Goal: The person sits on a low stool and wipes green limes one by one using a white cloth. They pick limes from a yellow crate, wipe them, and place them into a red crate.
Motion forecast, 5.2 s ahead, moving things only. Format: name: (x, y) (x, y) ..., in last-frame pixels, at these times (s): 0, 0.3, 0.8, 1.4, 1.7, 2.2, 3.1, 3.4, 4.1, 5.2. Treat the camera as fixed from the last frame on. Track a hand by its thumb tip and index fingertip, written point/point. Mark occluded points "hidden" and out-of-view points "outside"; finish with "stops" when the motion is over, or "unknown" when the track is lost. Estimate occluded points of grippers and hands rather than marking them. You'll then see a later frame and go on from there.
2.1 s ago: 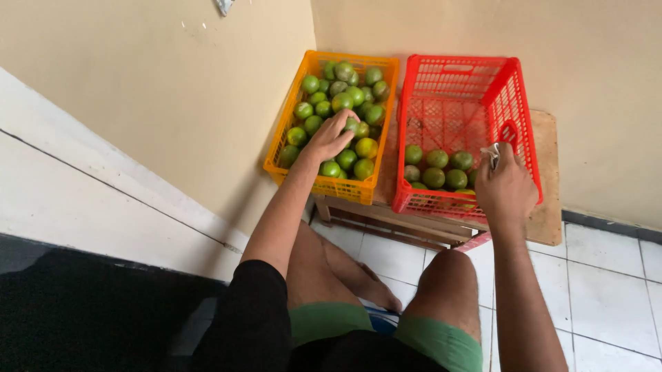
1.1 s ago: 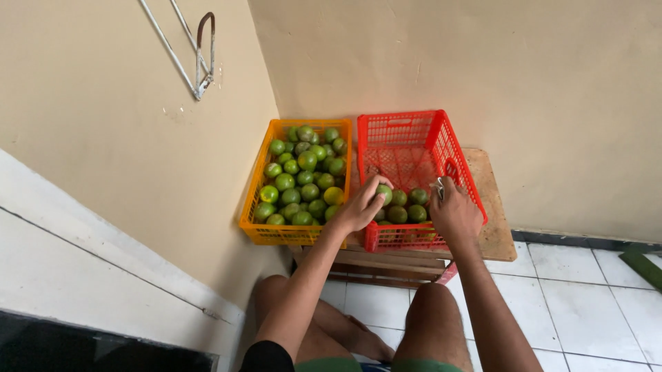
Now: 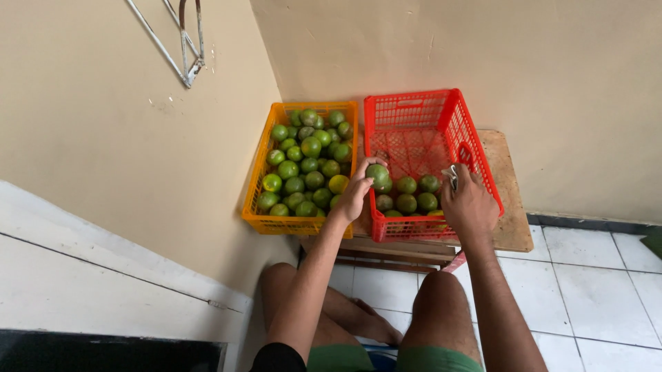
green lime: (376, 175) (378, 176) (382, 177) (385, 180) (385, 180) (395, 177) hidden hidden hidden hidden
white cloth: (451, 177) (451, 177) (452, 177) (452, 178) (452, 177) (453, 170) (403, 177) stops
left hand: (373, 180)/(386, 165) (374, 179)/(386, 165) (383, 185)/(392, 170) (385, 185)/(398, 170) (383, 182)/(397, 168) (398, 191)/(393, 165) (395, 188)/(394, 163) (388, 186)/(393, 161) (388, 189)/(393, 163) (389, 182)/(392, 159)
right hand: (447, 182)/(453, 174) (448, 183)/(454, 174) (448, 183)/(453, 175) (447, 183)/(453, 174) (448, 183)/(453, 175) (447, 175)/(455, 158) (393, 183)/(391, 163) (389, 191)/(387, 171) (388, 191)/(387, 170) (388, 189)/(390, 160)

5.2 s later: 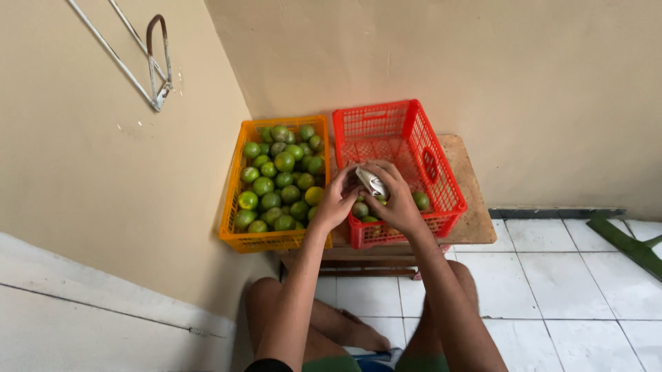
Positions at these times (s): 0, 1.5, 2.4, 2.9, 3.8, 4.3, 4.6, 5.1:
green lime: hidden hidden hidden hidden (373, 218) (372, 233) (374, 237) (379, 243)
white cloth: (371, 182) (375, 183) (373, 182) (378, 180) (387, 216) (386, 228) (380, 235) (389, 234)
left hand: (362, 188)/(363, 165) (372, 190)/(367, 166) (369, 190)/(364, 166) (369, 191)/(365, 166) (379, 229)/(370, 203) (369, 244)/(367, 221) (369, 244)/(368, 222) (373, 256)/(374, 231)
right hand: (361, 195)/(361, 167) (366, 190)/(365, 168) (361, 198)/(364, 169) (370, 188)/(373, 165) (386, 230)/(380, 202) (375, 244)/(374, 218) (367, 245)/(360, 226) (388, 245)/(376, 222)

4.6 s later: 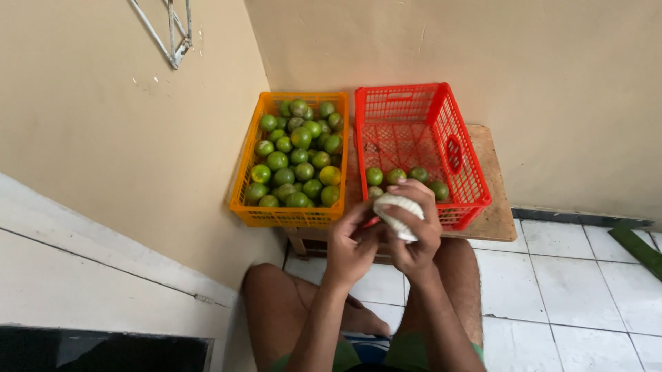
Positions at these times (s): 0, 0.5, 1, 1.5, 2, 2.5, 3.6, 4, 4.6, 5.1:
green lime: (392, 218) (396, 225) (394, 222) (395, 224) (392, 224) hidden (390, 230) (372, 215) (384, 220) (379, 217)
white cloth: (399, 215) (409, 215) (406, 211) (408, 219) (406, 218) (397, 230) (404, 223) (394, 223) (400, 217) (400, 219)
left hand: (385, 226)/(386, 203) (389, 238)/(392, 213) (392, 237)/(389, 214) (395, 238)/(391, 214) (394, 238)/(386, 213) (384, 244)/(382, 222) (388, 242)/(382, 219) (368, 225)/(363, 202) (383, 234)/(380, 212) (377, 229)/(371, 206)
right hand: (386, 224)/(379, 205) (407, 225)/(396, 202) (406, 222)/(393, 198) (401, 228)/(393, 210) (396, 230)/(390, 207) (384, 242)/(374, 226) (402, 243)/(391, 220) (382, 237)/(378, 219) (396, 226)/(385, 206) (396, 225)/(385, 207)

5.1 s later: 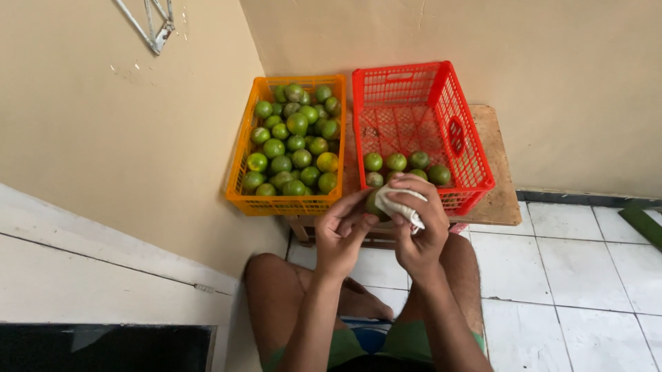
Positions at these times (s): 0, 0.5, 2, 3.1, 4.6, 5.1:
white cloth: (400, 206) (405, 210) (395, 228) (429, 218) (390, 229) (401, 222)
left hand: (377, 216)/(371, 192) (373, 218)/(369, 191) (377, 233)/(378, 210) (371, 220)/(362, 191) (373, 235)/(374, 208) (388, 237)/(385, 202)
right hand: (396, 212)/(385, 193) (395, 221)/(388, 204) (376, 239)/(369, 229) (417, 218)/(410, 205) (369, 232)/(367, 219) (388, 219)/(387, 202)

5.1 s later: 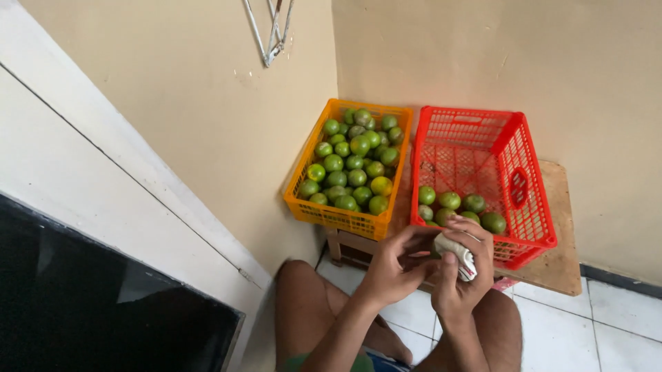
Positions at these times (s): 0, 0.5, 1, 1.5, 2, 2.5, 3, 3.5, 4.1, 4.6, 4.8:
green lime: hidden hidden hidden hidden (431, 239) (428, 227) (431, 239) (432, 227) (438, 231) (443, 234) (448, 245)
white cloth: (456, 254) (450, 254) (450, 254) (443, 250) (458, 237) (431, 222) (429, 225) (412, 215) (440, 225) (420, 219) (432, 232)
left hand: (437, 269)/(441, 234) (433, 268)/(438, 237) (429, 268)/(432, 233) (432, 257)/(430, 230) (428, 256)/(423, 226) (429, 241)/(417, 216) (412, 236)/(425, 215) (409, 235)/(407, 212) (430, 235)/(452, 236) (414, 237)/(417, 211) (423, 246)/(427, 222)
right hand: (445, 249)/(446, 233) (435, 256)/(435, 240) (434, 256)/(438, 243) (423, 254)/(426, 241) (450, 241)/(450, 221) (460, 231)/(451, 189) (432, 260)/(429, 220) (423, 236)/(434, 208) (425, 233)/(441, 215) (432, 249)/(450, 216) (455, 269)/(449, 225)

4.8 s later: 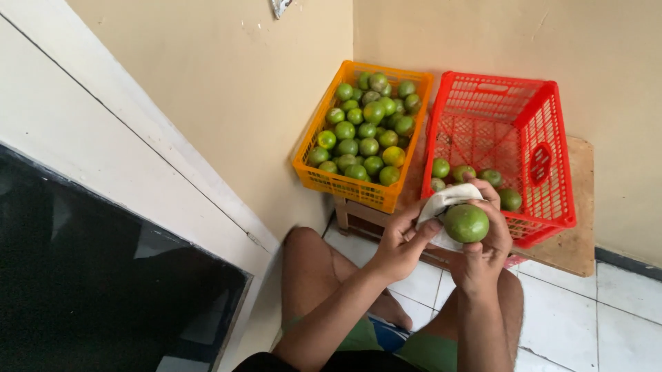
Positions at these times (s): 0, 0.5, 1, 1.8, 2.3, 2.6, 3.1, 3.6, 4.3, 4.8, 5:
green lime: (465, 223) hidden hidden (444, 205) (487, 218) (466, 215) (454, 213) (438, 206) (448, 211) (456, 218) (454, 214)
white cloth: (447, 209) (463, 197) (455, 203) (434, 187) (452, 216) (453, 204) (445, 198) (469, 208) (460, 236) (463, 213) (473, 218)
left hand: (437, 223)/(443, 199) (456, 218)/(480, 208) (439, 217)/(473, 217) (420, 204)/(432, 179) (442, 236)/(447, 205) (458, 244)/(462, 196) (456, 226)/(460, 192) (435, 226)/(435, 188) (441, 232)/(447, 199) (457, 234)/(457, 198) (447, 223)/(453, 194)
right hand: (472, 248)/(467, 203) (449, 209)/(466, 190) (438, 215)/(484, 185) (432, 218)/(480, 185) (476, 239)/(508, 203) (449, 229)/(473, 201) (474, 220)/(465, 199) (459, 226)/(505, 197) (428, 251)/(438, 218) (488, 212)/(458, 191) (454, 229)/(454, 197)

